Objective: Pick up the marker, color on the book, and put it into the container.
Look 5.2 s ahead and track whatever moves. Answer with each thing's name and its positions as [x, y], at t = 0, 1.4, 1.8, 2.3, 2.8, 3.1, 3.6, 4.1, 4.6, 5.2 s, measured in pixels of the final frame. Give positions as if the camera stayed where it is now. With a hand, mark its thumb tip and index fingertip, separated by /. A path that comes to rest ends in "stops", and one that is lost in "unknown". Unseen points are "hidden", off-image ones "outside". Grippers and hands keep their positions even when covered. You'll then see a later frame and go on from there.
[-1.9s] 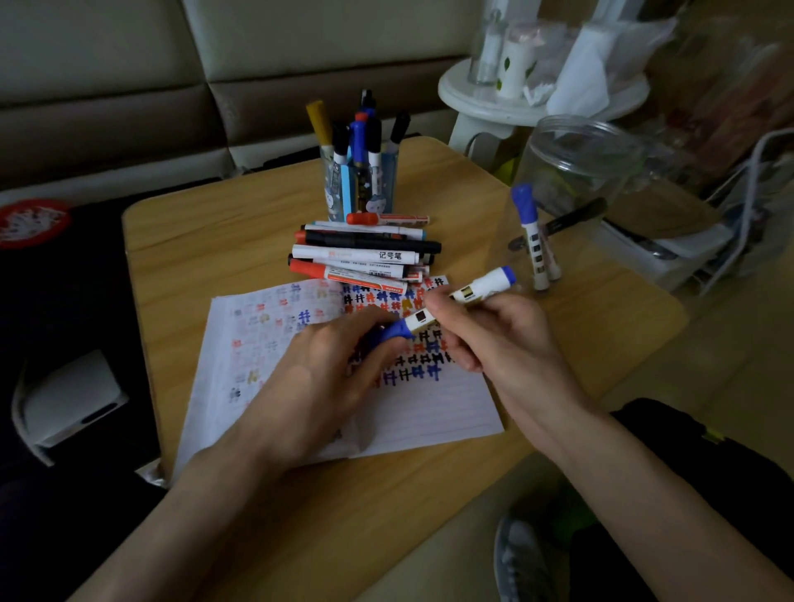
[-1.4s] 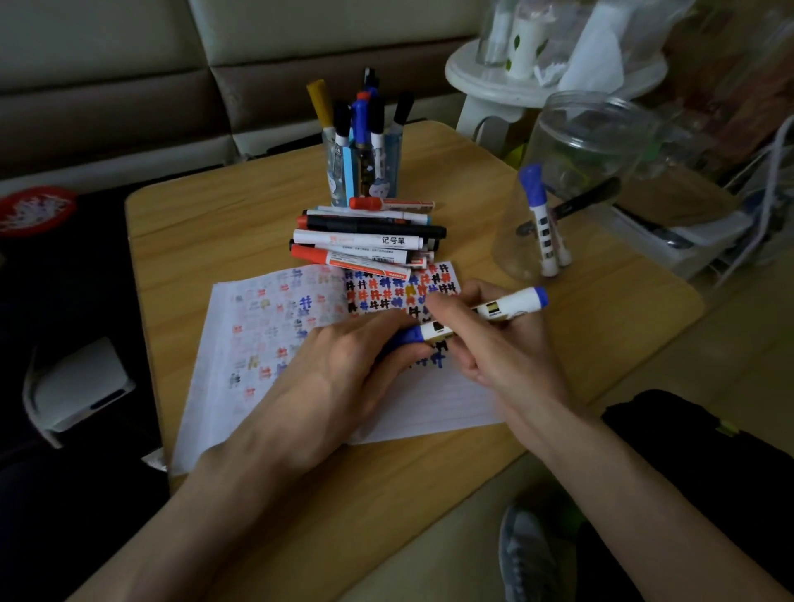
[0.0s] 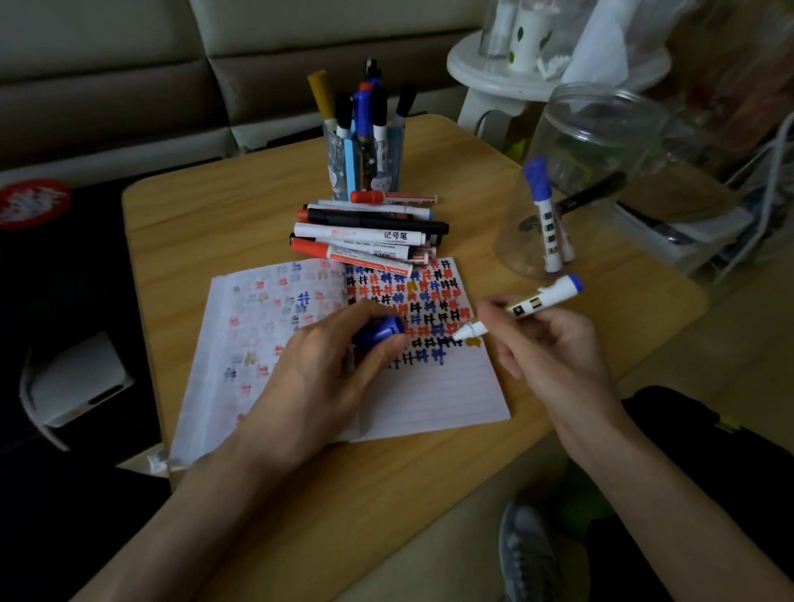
blue marker cap: [380, 330] [364, 352] stops
left hand: [404, 338]/[402, 323] [388, 363]/[387, 333] [392, 354]/[385, 334] [386, 358]/[384, 336] stops

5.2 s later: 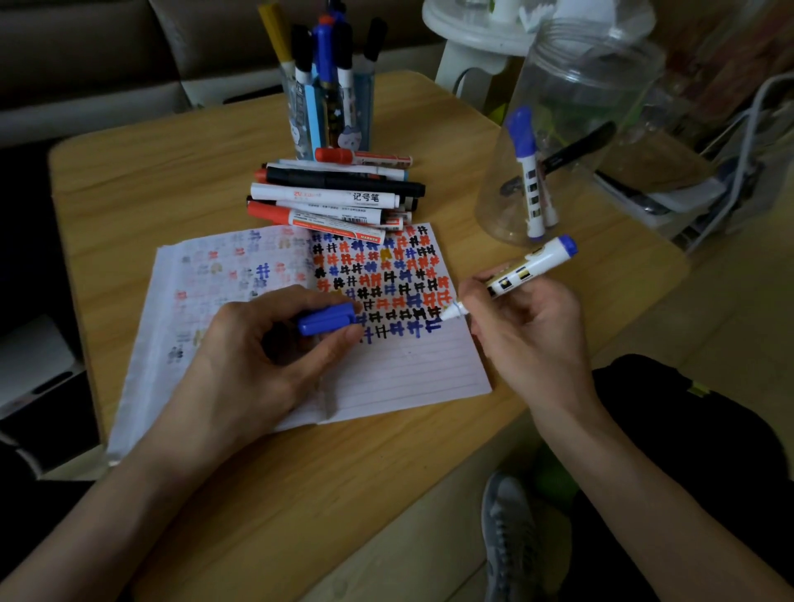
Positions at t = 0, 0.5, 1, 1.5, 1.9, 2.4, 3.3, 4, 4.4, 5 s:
blue whiteboard marker: [509, 281] [514, 274] [455, 273] [417, 290] [414, 300] [406, 266] [542, 77] [526, 174] stops
blue marker cap: [328, 319] [330, 316] [345, 309] [340, 306] [339, 311] [341, 280] [547, 14] [522, 131] stops
left hand: [357, 335]/[356, 311] [351, 324]/[357, 305] [351, 320]/[354, 290] [338, 313]/[349, 284] [345, 313]/[358, 290] [369, 281]/[369, 263] [606, 11]/outside [336, 186]/[356, 166] [309, 259]/[318, 231] [294, 263]/[299, 235]
right hand: [462, 287]/[464, 292] [469, 282]/[472, 289] [417, 287]/[410, 285] [408, 291]/[384, 297] [402, 302]/[381, 310] [452, 250]/[452, 221] [576, 184]/[577, 173] [504, 228]/[512, 204] [403, 238]/[413, 202] [375, 221]/[383, 205]

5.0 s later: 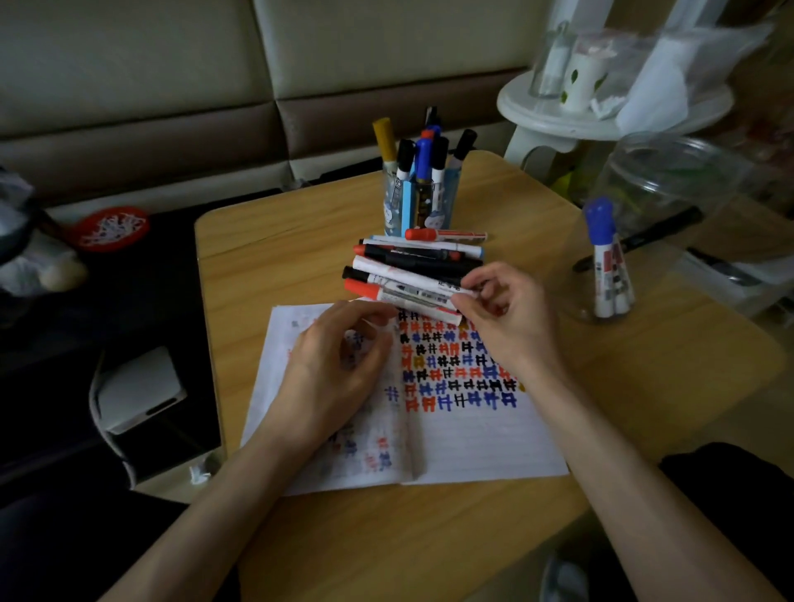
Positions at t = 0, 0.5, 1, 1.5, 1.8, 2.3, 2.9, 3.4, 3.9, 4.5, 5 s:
all-white marker: [413, 278] [416, 296] [437, 301] [515, 344] [534, 348] [527, 353] [524, 347] [653, 308] [590, 348] [603, 358] [594, 356]
white marker cap: [367, 264] [369, 279] [384, 301] [438, 360] [454, 360] [453, 374] [448, 372] [398, 355] [428, 367] [445, 374] [443, 374]
left hand: [387, 334]/[393, 309] [389, 337]/[395, 313] [388, 323]/[383, 280] [463, 366]/[463, 333] [475, 364]/[479, 349] [477, 376]/[479, 358] [476, 370]/[479, 357] [415, 362]/[428, 359] [442, 378]/[452, 341] [465, 387]/[465, 357] [461, 385]/[463, 359]
right hand: [455, 296]/[463, 282] [447, 311]/[457, 299] [508, 299]/[499, 287] [506, 346]/[493, 342] [523, 346]/[507, 355] [519, 346]/[499, 346] [504, 348]/[491, 337] [621, 309]/[597, 306] [548, 356]/[538, 352] [555, 360]/[550, 370] [549, 362]/[545, 374]

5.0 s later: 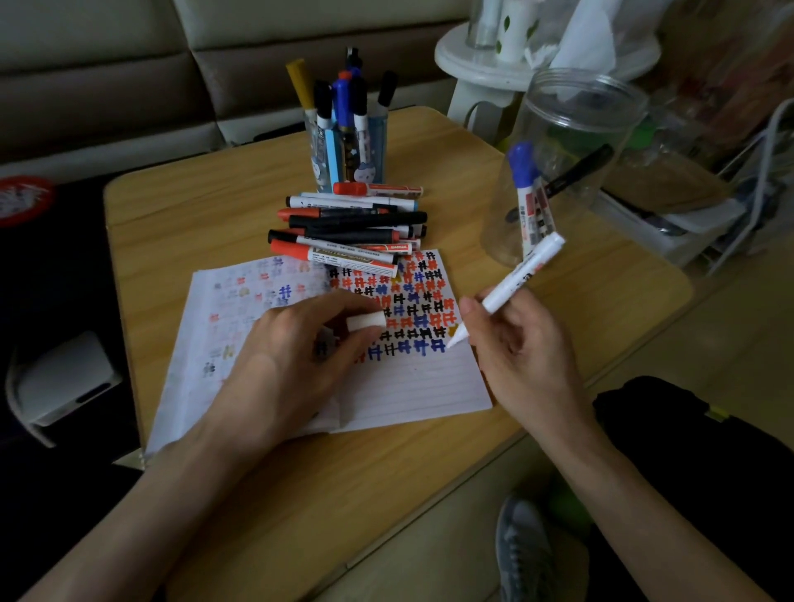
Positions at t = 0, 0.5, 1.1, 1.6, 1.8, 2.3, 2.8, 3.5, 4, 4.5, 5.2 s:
all-white marker: [506, 289] [509, 292] [522, 278] [476, 286] [453, 298] [440, 302] [501, 282] outside hidden hidden hidden
white marker cap: [366, 321] [369, 321] [379, 323] [373, 316] [373, 318] [360, 315] [430, 330] hidden hidden hidden hidden
red whiteboard marker: [335, 258] [335, 258] [335, 258] [335, 258] [335, 258] [335, 258] [335, 258] [335, 258] [335, 258] [335, 258] [353, 278]
red marker cap: [290, 249] [290, 249] [290, 249] [290, 249] [290, 249] [290, 249] [290, 249] [290, 249] [290, 249] [290, 249] [303, 277]
left hand: [381, 330]/[385, 306] [382, 324]/[385, 305] [390, 338]/[388, 310] [383, 329]/[380, 306] [383, 329]/[381, 308] [372, 319]/[371, 305] [454, 354]/[445, 304] [748, 410]/[719, 366] [461, 324]/[472, 310] [340, 292]/[348, 272] [321, 294]/[322, 261]
right hand: [469, 302]/[469, 315] [469, 304]/[468, 315] [481, 291]/[472, 294] [435, 305]/[426, 297] [425, 311]/[414, 301] [426, 307]/[405, 304] [533, 260]/[511, 256] outside [600, 297]/[601, 276] [398, 281]/[409, 259] [385, 286]/[380, 271]

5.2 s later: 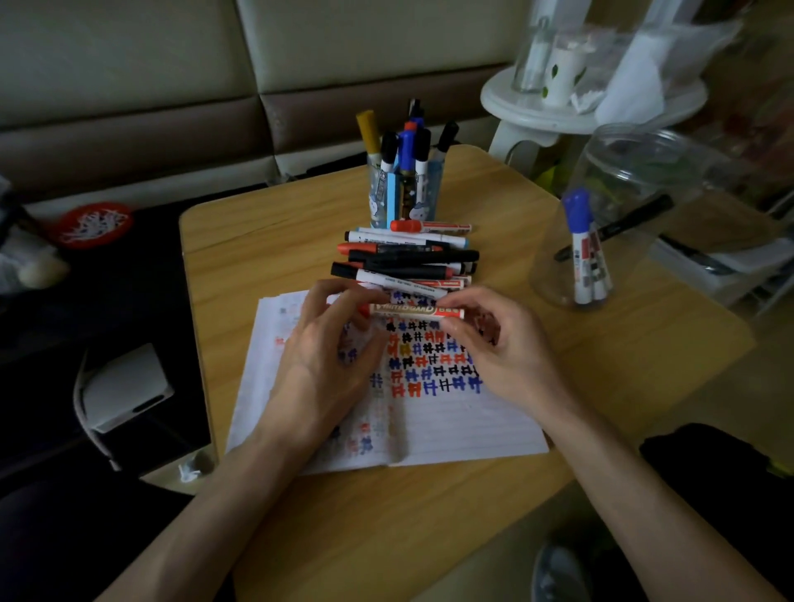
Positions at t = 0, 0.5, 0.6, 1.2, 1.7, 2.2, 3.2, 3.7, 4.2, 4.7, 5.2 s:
red whiteboard marker: [408, 312] [448, 315] [471, 323] [496, 324] [555, 329] [578, 341] [574, 342] [574, 345] [590, 334] [544, 332] [504, 337]
red marker cap: [362, 309] [391, 329] [411, 338] [437, 343] [403, 353] [438, 361] [437, 363] [433, 357] [445, 358] [450, 357] [442, 350]
left hand: [384, 329]/[386, 298] [414, 338]/[406, 318] [438, 348]/[428, 326] [452, 343]/[458, 354] [427, 365]/[430, 349] [467, 368]/[456, 349] [466, 369]/[456, 351] [459, 368]/[453, 345] [456, 369]/[458, 336] [463, 372]/[459, 348] [446, 356]/[452, 337]
right hand: [442, 322]/[437, 308] [483, 318]/[475, 303] [471, 328]/[462, 319] [485, 322]/[469, 345] [526, 340]/[523, 342] [538, 347]/[538, 361] [535, 350]/[538, 358] [536, 353]/[537, 367] [550, 340]/[545, 348] [514, 344]/[510, 344] [504, 337]/[477, 343]

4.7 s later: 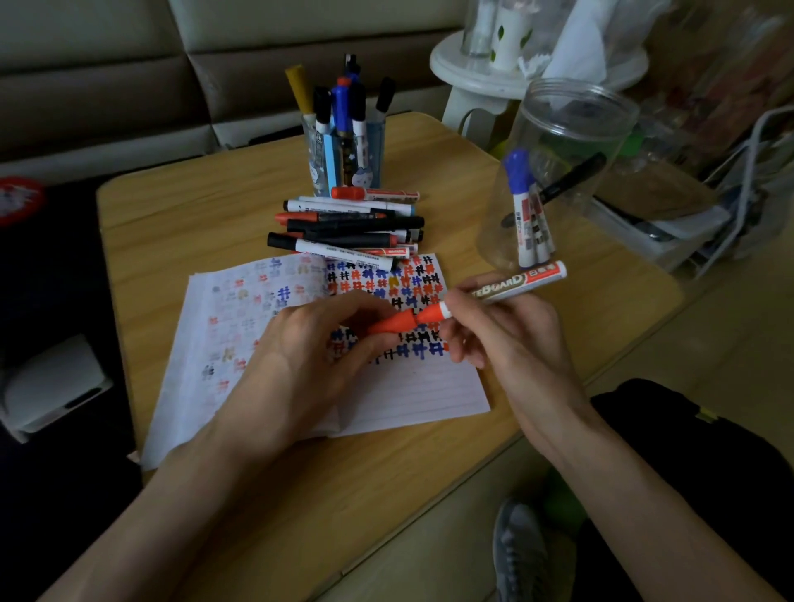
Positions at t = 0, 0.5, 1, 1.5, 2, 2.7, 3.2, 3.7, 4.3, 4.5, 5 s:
red whiteboard marker: [485, 294] [447, 301] [442, 303] [427, 181] [543, 83] [538, 210] stops
red marker cap: [392, 324] [383, 317] [379, 318] [372, 180] [529, 30] [537, 173] stops
white marker with black cap: [334, 252] [334, 252] [334, 252] [334, 252] [334, 252] [334, 252] [334, 252] [327, 255] [343, 263] [359, 265] [421, 285]
left hand: [397, 335]/[396, 313] [378, 319]/[388, 302] [380, 314]/[393, 304] [403, 179]/[409, 152] [576, 23]/[555, 36] [539, 116]/[528, 95] [336, 262]/[344, 249] [314, 281]/[320, 263] [308, 280]/[309, 253] [317, 284]/[323, 269] [368, 310]/[379, 313]
right hand: [450, 304]/[445, 305] [439, 297]/[413, 306] [431, 302]/[407, 304] [470, 281]/[499, 238] [525, 253]/[540, 222] [524, 252]/[535, 223] [439, 276]/[444, 257] [370, 282]/[385, 264] [410, 262]/[404, 250] [432, 254]/[422, 246] [414, 287]/[409, 311]

